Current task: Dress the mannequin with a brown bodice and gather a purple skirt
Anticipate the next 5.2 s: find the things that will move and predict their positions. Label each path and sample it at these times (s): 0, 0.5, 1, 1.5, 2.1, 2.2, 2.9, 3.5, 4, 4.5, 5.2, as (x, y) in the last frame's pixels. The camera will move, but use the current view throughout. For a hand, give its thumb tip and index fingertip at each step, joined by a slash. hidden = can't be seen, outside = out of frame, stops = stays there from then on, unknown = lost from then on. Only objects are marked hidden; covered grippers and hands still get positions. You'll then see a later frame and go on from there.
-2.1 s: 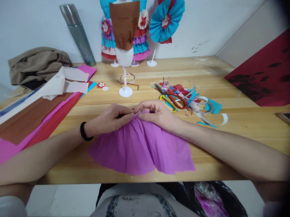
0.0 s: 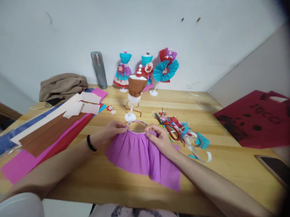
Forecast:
purple crepe paper skirt: (141, 155) (142, 151) (142, 151) (143, 152) (144, 153) (144, 152) (144, 156) (146, 157) (148, 162) (148, 171) (147, 172)
thin white tape ring: (137, 127) (138, 125) (138, 125) (136, 126) (138, 126) (139, 125) (137, 128) (137, 128) (136, 132) (138, 138) (138, 138)
left hand: (132, 129)/(129, 132) (129, 126)/(126, 127) (129, 128)/(126, 130) (126, 122)/(118, 129) (126, 127)/(123, 131) (126, 128)/(123, 131) (128, 130)/(125, 133) (129, 128)/(130, 124) (129, 128)/(131, 132) (141, 141)/(131, 148) (140, 145)/(128, 149)
right hand: (145, 133)/(145, 132) (146, 130)/(147, 131) (146, 130)/(146, 131) (144, 131)/(145, 132) (146, 131)/(147, 132) (147, 130)/(147, 131) (146, 134)/(147, 135) (148, 136)/(148, 135) (147, 136)/(146, 135) (141, 142)/(142, 141) (139, 141)/(142, 136)

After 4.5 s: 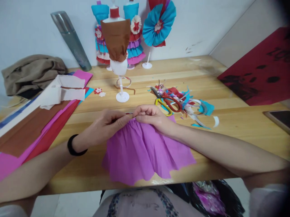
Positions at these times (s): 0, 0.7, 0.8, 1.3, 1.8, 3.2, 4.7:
purple crepe paper skirt: (145, 149) (145, 151) (146, 150) (143, 153) (142, 153) (140, 152) (139, 155)
left hand: (132, 117)/(122, 129) (132, 122)/(118, 130) stops
right hand: (134, 119)/(135, 118) (131, 119)/(135, 113) (133, 117)/(138, 116) (136, 119)/(140, 121) (136, 123)/(140, 124) (134, 124)/(139, 123) (135, 117)/(140, 119)

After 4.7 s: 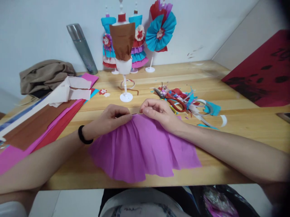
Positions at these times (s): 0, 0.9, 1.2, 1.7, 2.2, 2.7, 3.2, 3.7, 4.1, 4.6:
thin white tape ring: (134, 113) (131, 112) (132, 113) (133, 114) (135, 114) (131, 110) (132, 113) (132, 112) (131, 111) (128, 111)
left hand: (136, 116)/(120, 124) (132, 116)/(124, 125) (133, 117)/(127, 126) (134, 118)/(126, 128) (136, 122)/(124, 128) (135, 115)/(121, 123) (135, 115)/(120, 122) (133, 117)/(127, 123) (131, 118)/(126, 123) (132, 120)/(128, 126)
right hand: (139, 110)/(144, 114) (136, 121)/(140, 120) (137, 120)/(140, 119) (136, 121)/(142, 117) (135, 122)/(138, 118) (139, 114)/(139, 112) (135, 119)/(141, 120) (137, 120)/(138, 123) (137, 115)/(140, 117) (136, 119)/(140, 120)

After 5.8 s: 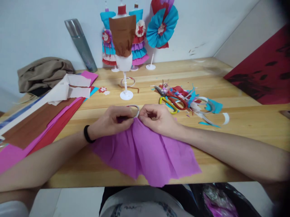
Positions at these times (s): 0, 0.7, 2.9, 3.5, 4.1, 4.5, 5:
purple crepe paper skirt: (146, 151) (138, 151) (120, 161) (127, 159) (136, 159) (137, 156) (138, 155)
thin white tape ring: (131, 112) (135, 107) (140, 103) (139, 107) (135, 107) (136, 106) (129, 103)
left hand: (132, 119)/(128, 124) (128, 111)/(126, 116) (139, 118)/(140, 118) (136, 115)/(139, 120) (138, 117)/(140, 121) (136, 115)/(138, 120) (132, 114)/(132, 121)
right hand: (140, 119)/(142, 121) (139, 114)/(142, 120) (135, 190)/(125, 181) (146, 112)/(142, 112) (149, 115)/(148, 118) (148, 112)/(142, 106) (145, 112)/(144, 113)

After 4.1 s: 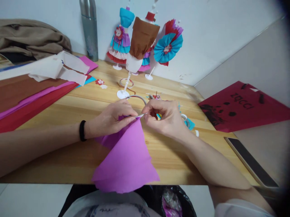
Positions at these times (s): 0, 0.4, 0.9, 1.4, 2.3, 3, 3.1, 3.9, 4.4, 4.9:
purple crepe paper skirt: (126, 157) (127, 154) (129, 152) (130, 157) (128, 158) (124, 162) (124, 162) (124, 161) (137, 151) (147, 149)
thin white tape ring: (135, 107) (136, 106) (131, 102) (124, 105) (135, 110) (138, 117) (138, 117) (140, 114) (154, 103) (162, 104)
scissors with yellow and red handles: (158, 115) (158, 115) (158, 115) (158, 115) (158, 115) (158, 115) (158, 111) (166, 98) (180, 99) (191, 101)
left hand: (137, 117)/(137, 121) (134, 114)/(135, 120) (131, 113)/(129, 120) (132, 117)/(123, 125) (131, 118)/(131, 125) (133, 128)/(128, 133) (134, 128)/(129, 133) (136, 125)/(137, 128) (151, 112)/(153, 117) (158, 114)/(159, 118)
right hand: (146, 118)/(145, 120) (146, 114)/(142, 108) (142, 114)/(141, 115) (139, 117)/(139, 118) (152, 102)/(153, 103) (159, 109)/(161, 110) (157, 112)/(159, 110) (158, 102)/(160, 95) (172, 108)/(166, 101) (174, 106)/(168, 107)

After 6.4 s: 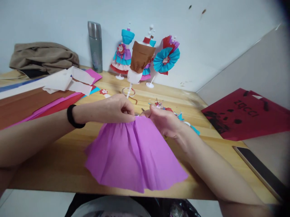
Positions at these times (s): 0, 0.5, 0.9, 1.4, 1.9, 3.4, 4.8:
purple crepe paper skirt: (134, 154) (135, 149) (137, 149) (136, 153) (135, 154) (135, 146) (134, 147)
left hand: (130, 116)/(124, 123) (133, 118)/(128, 125) (137, 121)/(131, 127) (140, 122)/(133, 128) (143, 111)/(129, 122) (139, 120)/(125, 122) (139, 125)/(125, 124)
right hand: (145, 106)/(147, 121) (143, 125)/(148, 123) (144, 122)/(145, 123) (144, 120)/(147, 124) (144, 120)/(146, 123) (143, 121)/(146, 122) (141, 128)/(149, 118)

